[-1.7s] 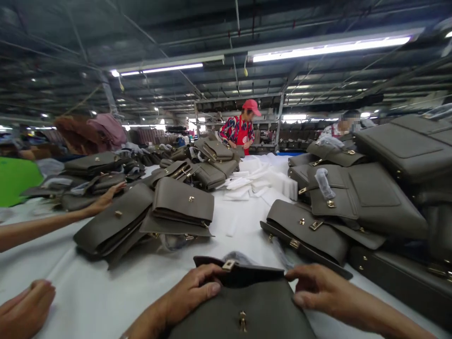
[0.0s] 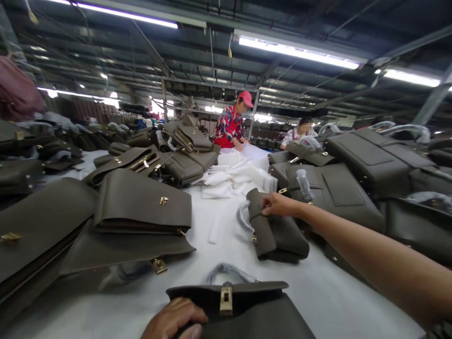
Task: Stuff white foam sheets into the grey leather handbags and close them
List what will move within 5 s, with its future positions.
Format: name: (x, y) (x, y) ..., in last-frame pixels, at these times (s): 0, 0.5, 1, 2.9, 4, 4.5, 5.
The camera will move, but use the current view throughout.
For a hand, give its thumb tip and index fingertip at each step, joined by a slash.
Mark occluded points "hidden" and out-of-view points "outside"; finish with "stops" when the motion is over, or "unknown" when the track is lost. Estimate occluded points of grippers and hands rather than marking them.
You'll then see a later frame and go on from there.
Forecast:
grey leather handbag with wrapped handle: (277, 229) (332, 276) (301, 298) (314, 248) outside outside hidden
right hand: (265, 214)/(263, 209) (371, 206)/(365, 206) (291, 247)/(281, 229) (433, 336)/outside outside outside outside

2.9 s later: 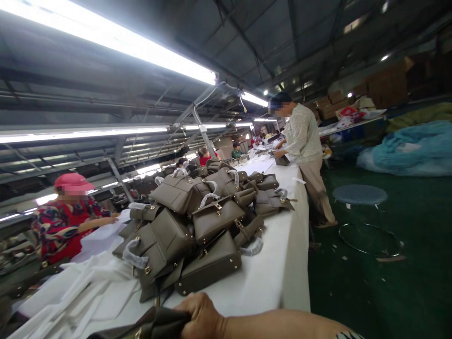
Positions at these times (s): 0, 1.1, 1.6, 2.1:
grey leather handbag with wrapped handle: (147, 326) (267, 196) (267, 195) hidden
right hand: outside (265, 197)/(263, 187) (264, 192)/(270, 183) (209, 252)/(203, 247)

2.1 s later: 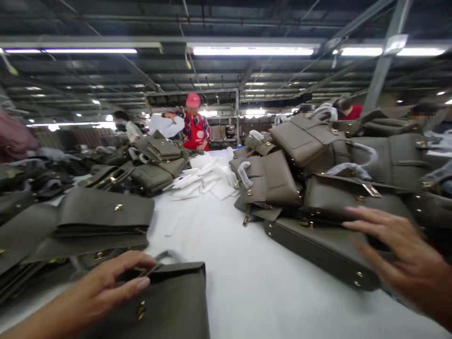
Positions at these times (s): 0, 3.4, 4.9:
grey leather handbag with gold clasp: (166, 303) (157, 301) (157, 301)
folded white foam sheet: hidden outside (199, 283)
left hand: (145, 279)/(150, 264) outside unknown
right hand: (362, 247)/(353, 231) outside (211, 285)/(211, 270)

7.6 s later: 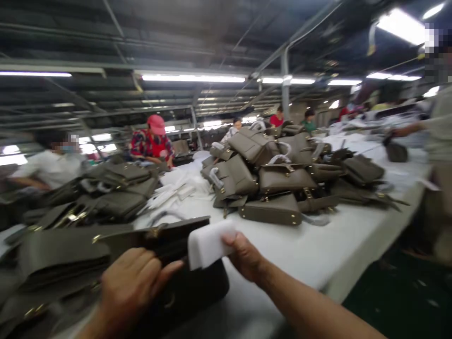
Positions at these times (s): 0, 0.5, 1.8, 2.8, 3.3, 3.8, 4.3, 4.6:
grey leather handbag with gold clasp: hidden (167, 285) (175, 290) (172, 294) (174, 291) (174, 283) (177, 279) (175, 288)
folded white foam sheet: (211, 243) (183, 232) (227, 231) hidden hidden (228, 237) (225, 218) (223, 200)
right hand: (219, 242)/(210, 241) (187, 230)/(191, 223) (221, 221)/(235, 222) (161, 270)/(161, 275) (207, 246)/(215, 245) (227, 249)/(220, 216) (227, 256)/(220, 232) (221, 214)/(223, 203)

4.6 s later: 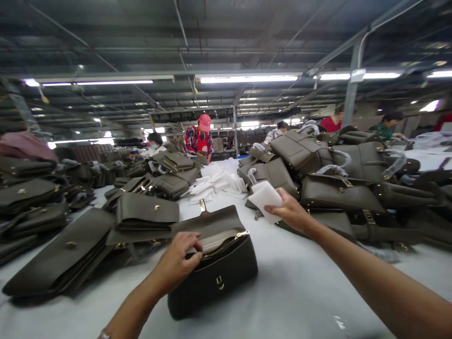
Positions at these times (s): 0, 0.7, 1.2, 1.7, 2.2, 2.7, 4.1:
grey leather handbag with gold clasp: (214, 264) (211, 273) (209, 274) (208, 274) (206, 275) (206, 272) (203, 272)
folded white foam sheet: (266, 200) (212, 242) (219, 250) (218, 254) (208, 251) hidden (205, 246)
left hand: (198, 253)/(201, 252) (199, 267)/(195, 267) (194, 271)/(195, 269) (192, 274)/(196, 273) (192, 273)/(192, 268) (193, 269)/(191, 267) (194, 273)/(194, 271)
right hand: (263, 212)/(264, 203) (228, 243)/(215, 238) (222, 246)/(214, 241) (222, 252)/(210, 254) (221, 245)/(214, 245) unknown

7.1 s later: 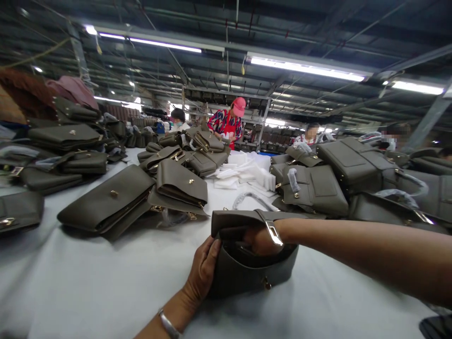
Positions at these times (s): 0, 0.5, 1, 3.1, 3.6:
grey leather handbag with gold clasp: (252, 258) (261, 264) (265, 264) (277, 254) (291, 253)
left hand: (221, 241)/(226, 248) (229, 251)/(229, 257) (230, 251)/(230, 256) unknown

